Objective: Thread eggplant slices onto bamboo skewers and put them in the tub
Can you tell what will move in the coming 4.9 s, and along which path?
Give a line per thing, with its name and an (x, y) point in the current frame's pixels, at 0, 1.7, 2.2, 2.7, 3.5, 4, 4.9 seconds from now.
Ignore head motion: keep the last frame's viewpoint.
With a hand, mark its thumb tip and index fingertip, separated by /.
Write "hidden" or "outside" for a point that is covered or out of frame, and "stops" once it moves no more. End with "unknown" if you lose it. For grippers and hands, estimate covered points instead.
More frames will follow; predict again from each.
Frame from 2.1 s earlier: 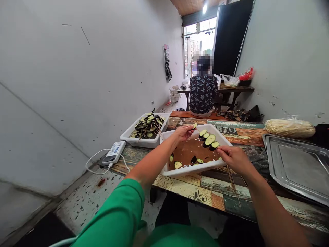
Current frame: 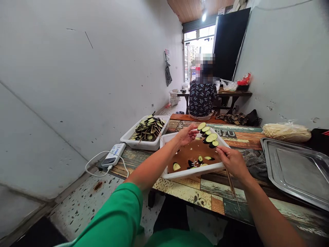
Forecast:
bamboo skewer: hidden hidden hidden (237, 169) (211, 138) (212, 135) (213, 145)
left hand: (195, 123)/(198, 128) (199, 138)/(200, 138) (184, 142)/(183, 142) (176, 155)/(178, 154) (203, 125)/(206, 129) (206, 133)/(207, 134) (195, 127)/(196, 126)

